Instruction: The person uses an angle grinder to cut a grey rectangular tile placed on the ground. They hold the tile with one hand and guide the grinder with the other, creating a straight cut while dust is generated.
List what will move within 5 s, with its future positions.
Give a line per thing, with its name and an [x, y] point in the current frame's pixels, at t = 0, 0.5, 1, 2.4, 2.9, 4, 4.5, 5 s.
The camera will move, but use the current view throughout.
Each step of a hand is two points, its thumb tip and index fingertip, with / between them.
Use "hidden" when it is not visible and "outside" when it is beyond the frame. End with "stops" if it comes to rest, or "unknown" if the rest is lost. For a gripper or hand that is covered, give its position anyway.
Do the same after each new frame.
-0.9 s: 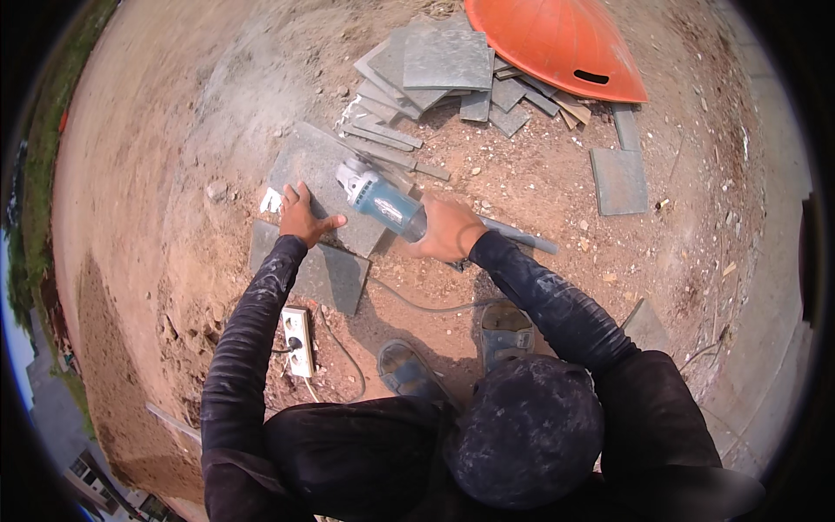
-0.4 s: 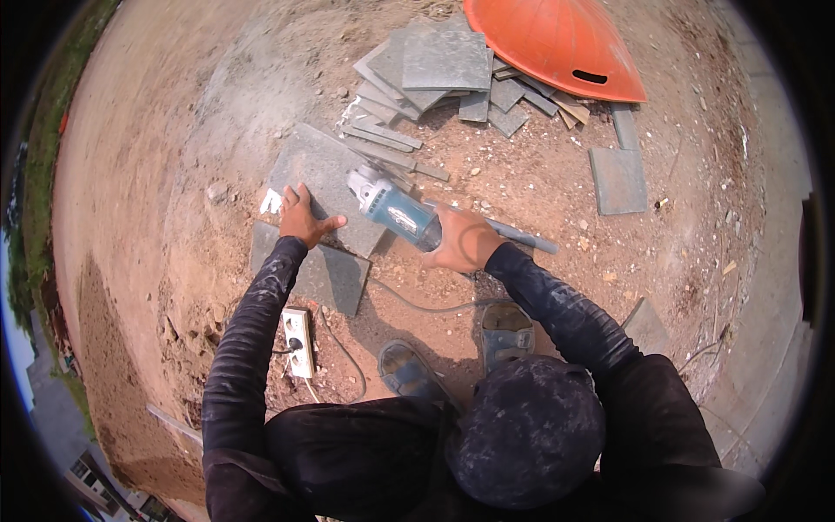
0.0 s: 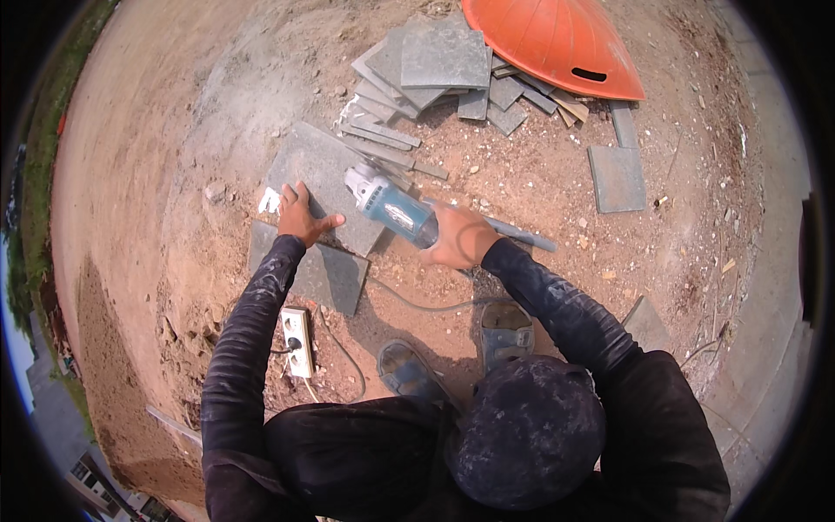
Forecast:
teal angle grinder: [395, 209] [397, 210] [404, 216] [411, 220] [412, 222] [414, 221] [418, 222] [481, 203]
right hand: [426, 256]/[443, 221] [426, 260]/[445, 223] [435, 264]/[451, 226] [441, 269]/[457, 230] [443, 270]/[459, 229] [446, 271]/[459, 230] [448, 271]/[461, 229] [488, 262]/[496, 230]

